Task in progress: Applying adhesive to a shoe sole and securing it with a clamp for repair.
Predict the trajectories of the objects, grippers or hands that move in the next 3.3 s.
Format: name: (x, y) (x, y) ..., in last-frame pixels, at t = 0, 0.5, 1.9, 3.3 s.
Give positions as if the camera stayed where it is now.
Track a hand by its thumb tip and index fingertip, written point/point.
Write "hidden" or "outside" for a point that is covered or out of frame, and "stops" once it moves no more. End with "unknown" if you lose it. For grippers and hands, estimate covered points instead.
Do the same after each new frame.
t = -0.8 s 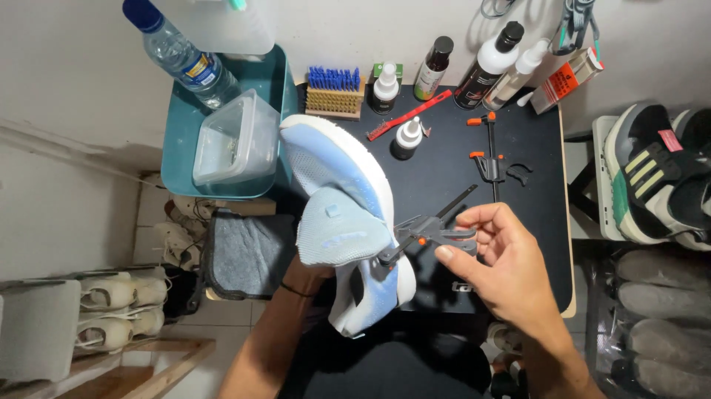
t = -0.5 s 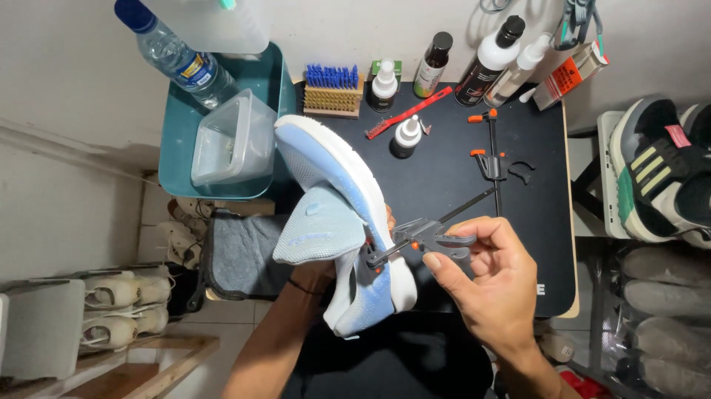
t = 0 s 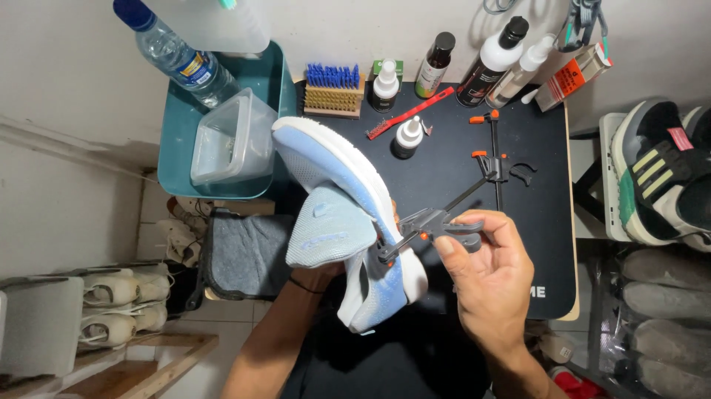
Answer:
light blue sneaker: (347, 222) (366, 205) (360, 217) (365, 210)
grey bar clamp: (431, 227) (439, 208) (439, 214) (435, 223)
left hand: (373, 228)/(376, 224) (378, 222)/(380, 191) (372, 215)/(384, 207) (367, 228)/(378, 212)
right hand: (441, 241)/(458, 223) (461, 202)/(458, 193) (440, 231)/(448, 205) (426, 232)/(414, 213)

